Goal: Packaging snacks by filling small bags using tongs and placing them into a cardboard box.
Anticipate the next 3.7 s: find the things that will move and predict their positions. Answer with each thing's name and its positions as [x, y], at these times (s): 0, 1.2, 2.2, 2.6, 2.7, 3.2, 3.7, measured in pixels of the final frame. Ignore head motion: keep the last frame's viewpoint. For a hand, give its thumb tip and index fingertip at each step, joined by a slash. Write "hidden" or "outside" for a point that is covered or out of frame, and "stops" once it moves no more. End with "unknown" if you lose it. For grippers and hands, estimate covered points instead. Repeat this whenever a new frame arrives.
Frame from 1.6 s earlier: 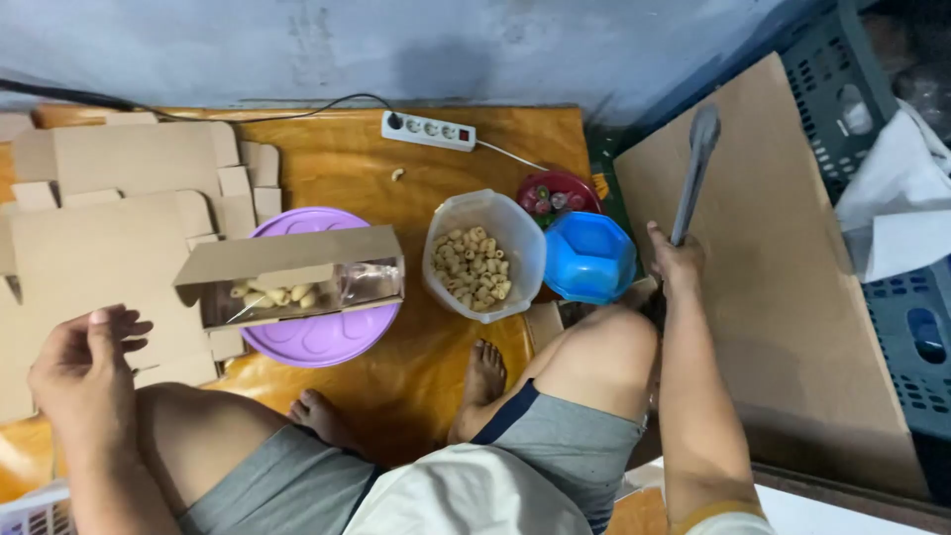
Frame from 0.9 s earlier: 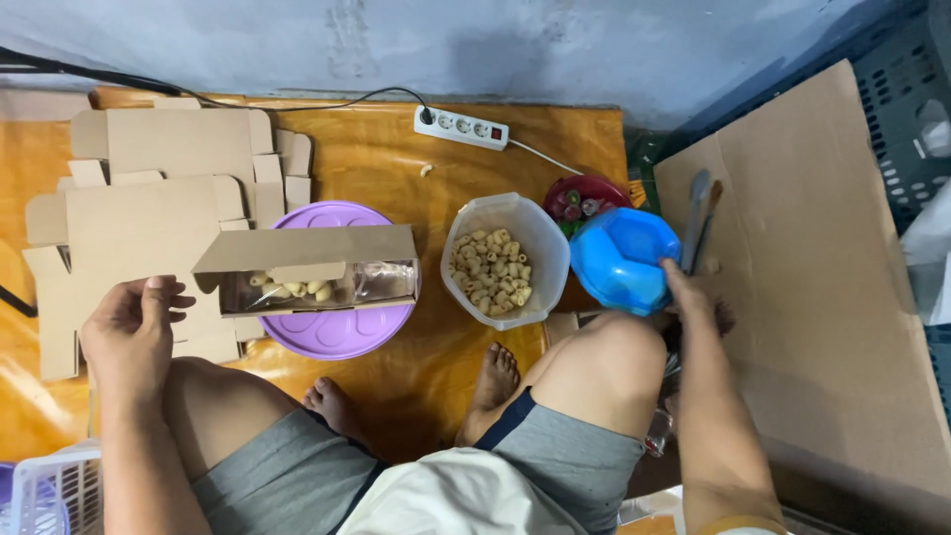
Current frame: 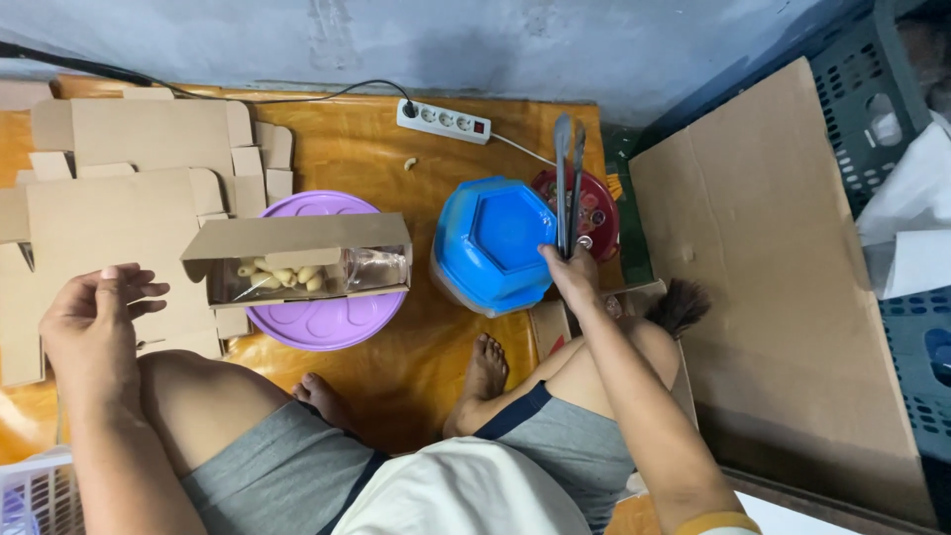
metal tongs: [568, 199] [443, 201] [647, 197] [682, 212] [726, 232] [750, 396] [676, 416]
blue hexagonal lid: [498, 242] [499, 280] stops
open cardboard snack box: [305, 262] [303, 262] [510, 229] [509, 237] stops
left hand: [109, 269]/[132, 278] [138, 230]/[213, 259] [424, 212]/[413, 222] [376, 237]/[362, 221] [290, 246]/[288, 234] [153, 279]/[159, 286] [167, 276]/[167, 284]
right hand: [544, 245]/[555, 248] [412, 229]/[425, 240] [615, 224]/[606, 231] [650, 240]/[639, 259] [701, 265]/[684, 283] [711, 409]/[709, 410] [627, 414]/[628, 428]

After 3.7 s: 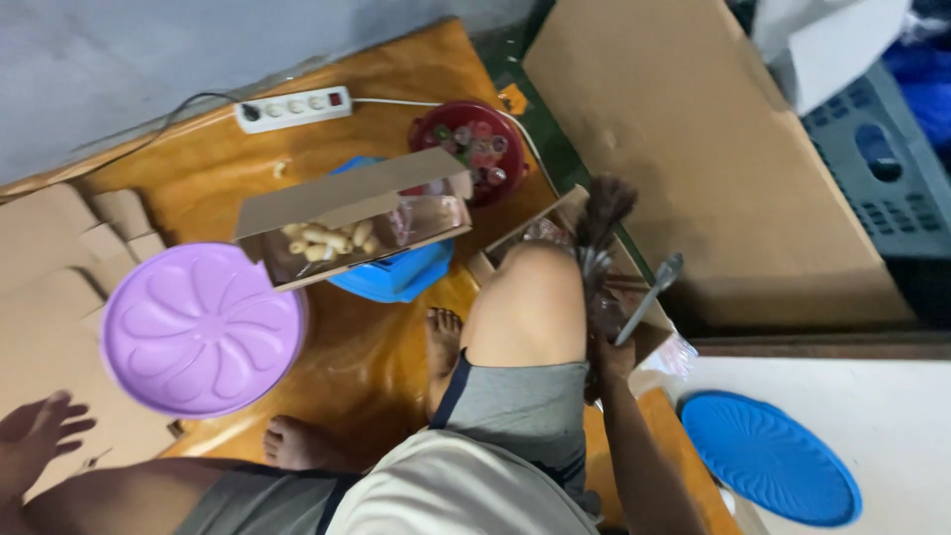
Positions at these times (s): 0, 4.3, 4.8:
metal tongs: [642, 309] [640, 374] [710, 370]
right hand: [595, 326]/[602, 338] [605, 393]/[614, 391] [664, 379]/[673, 378]

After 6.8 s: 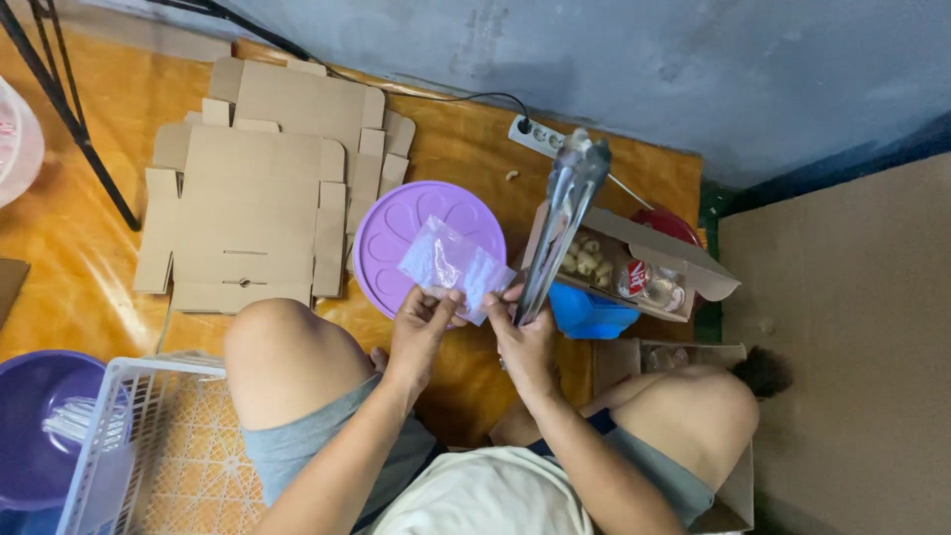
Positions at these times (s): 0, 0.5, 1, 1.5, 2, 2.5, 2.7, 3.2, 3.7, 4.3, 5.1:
metal tongs: [551, 242] [725, 296] [755, 321] [771, 336] [683, 318] [582, 309] [534, 310] [525, 291] [485, 279] [461, 287] [471, 286]
round purple lid: [428, 248] [430, 255] [436, 247] [508, 337] [504, 294] [500, 315] stops
small clear plastic bag: [456, 267] [584, 308] [615, 330] [626, 337] [583, 352] [545, 368] [520, 369] [488, 359] [400, 268] [397, 245] [402, 249]
left hand: [451, 291]/[446, 291] [376, 275]/[350, 262] [381, 257]/[368, 257] [497, 337]/[479, 332] [507, 334]/[489, 314] [532, 366]/[530, 352] [512, 367]/[510, 359] [474, 366]/[466, 356] [381, 261]/[384, 257] [367, 233]/[365, 233] [374, 234]/[369, 233]
right hand: [492, 301]/[509, 301] [600, 328]/[624, 329] [630, 349]/[651, 354] [646, 354]/[670, 359] [600, 365]/[614, 365] [537, 370]/[556, 360] [517, 379]/[535, 362] [502, 353]/[519, 348] [502, 333]/[508, 321] [456, 310]/[475, 296] [476, 313]/[487, 300]

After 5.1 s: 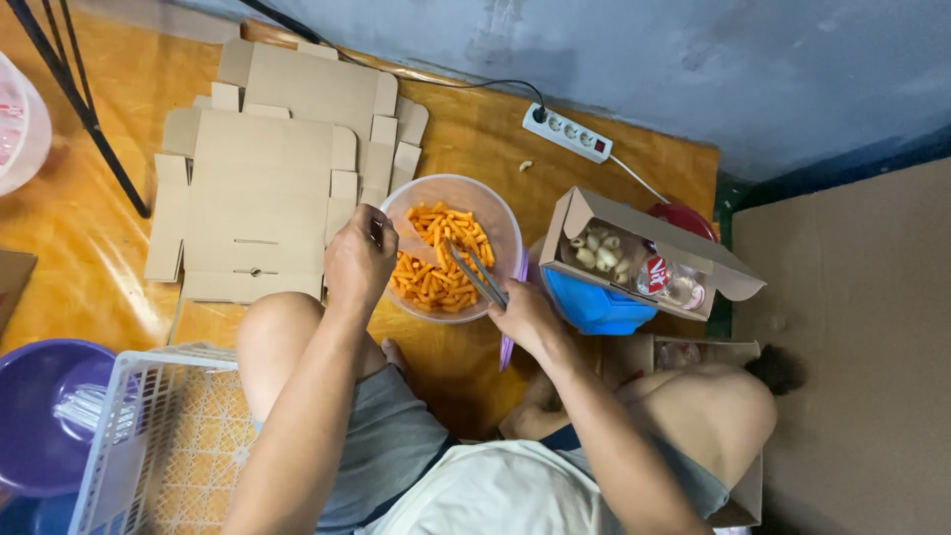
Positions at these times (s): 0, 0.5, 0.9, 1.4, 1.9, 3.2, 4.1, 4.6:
metal tongs: [483, 281] [502, 295] [484, 305] [504, 307] [492, 298] [501, 290] [490, 307] [489, 305]
left hand: [387, 227]/[382, 225] [388, 233]/[384, 231] [405, 232]/[399, 232] [395, 231]/[393, 231] [400, 232]/[401, 230] [401, 233]/[399, 231] [404, 237]/[405, 236] [412, 242]/[416, 237]
right hand: [488, 308]/[499, 295] [532, 352]/[533, 319] [527, 361]/[525, 327] [536, 360]/[540, 321] [508, 333]/[521, 311] [535, 343]/[533, 313] [532, 360]/[530, 321] [526, 353]/[526, 318]

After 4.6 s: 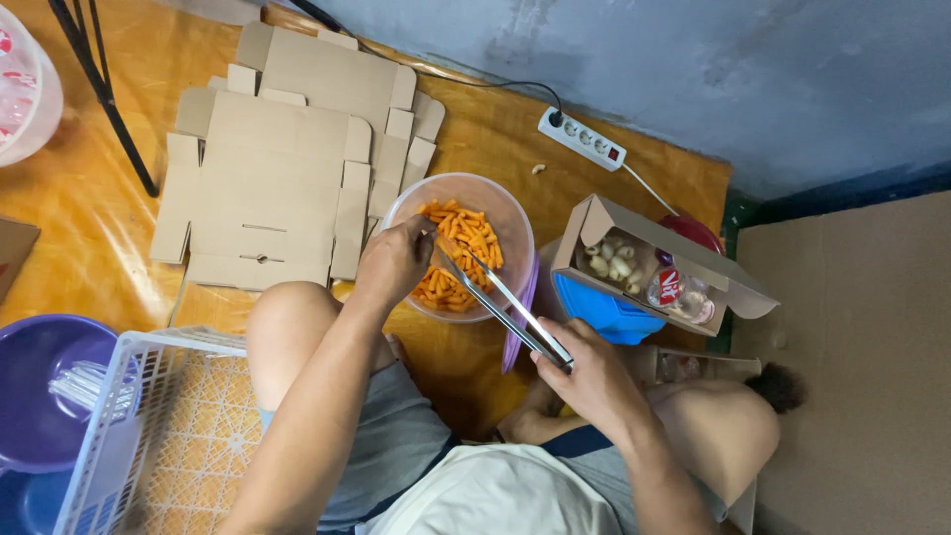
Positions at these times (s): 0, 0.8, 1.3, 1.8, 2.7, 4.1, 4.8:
metal tongs: [501, 306] [515, 307] [510, 298] [520, 283] [480, 277] [517, 293] [487, 275]
small clear plastic bag: [440, 250] [442, 250] [452, 254] [425, 235] stops
left hand: [425, 238]/[428, 233] [425, 239]/[429, 233] [436, 244]/[440, 237] [399, 219]/[400, 216] [414, 223]/[415, 219] stops
right hand: [536, 356]/[537, 321] [547, 359]/[551, 321] [533, 347]/[540, 312] [544, 337]/[556, 301] [502, 290]/[497, 286] [548, 344]/[551, 308] [485, 300]/[501, 293]

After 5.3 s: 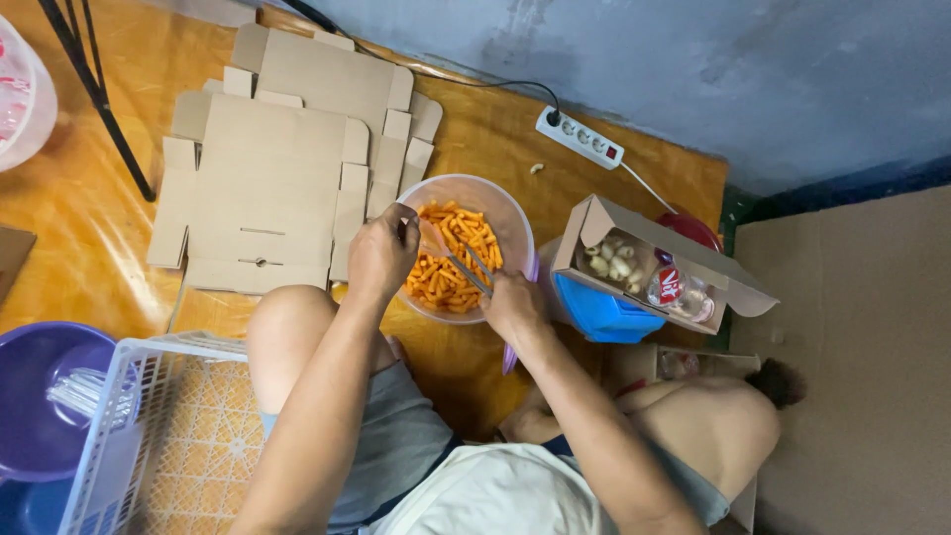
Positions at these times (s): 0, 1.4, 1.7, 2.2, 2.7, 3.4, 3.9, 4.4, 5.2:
metal tongs: [478, 276] [501, 298] [515, 287] [504, 270] [504, 271] [501, 306] [499, 302] [523, 290] [515, 276]
small clear plastic bag: [431, 238] [430, 243] [429, 234] [432, 241] [433, 244] [432, 246] [447, 252] [432, 242] [435, 245]
left hand: [412, 226]/[412, 223] [415, 231]/[417, 226] [408, 225]/[410, 220] [412, 227]/[413, 224] [414, 229]/[414, 226] [416, 232]/[417, 228] [433, 243]/[437, 235] [412, 229]/[414, 226] [416, 231]/[418, 226]
right hand: [481, 300]/[494, 289] [536, 349]/[535, 320] [541, 339]/[547, 307] [506, 300]/[517, 285] [519, 305]/[522, 288] [538, 358]/[535, 326] [525, 347]/[528, 314] [544, 332]/[555, 305] [530, 310]/[540, 296]

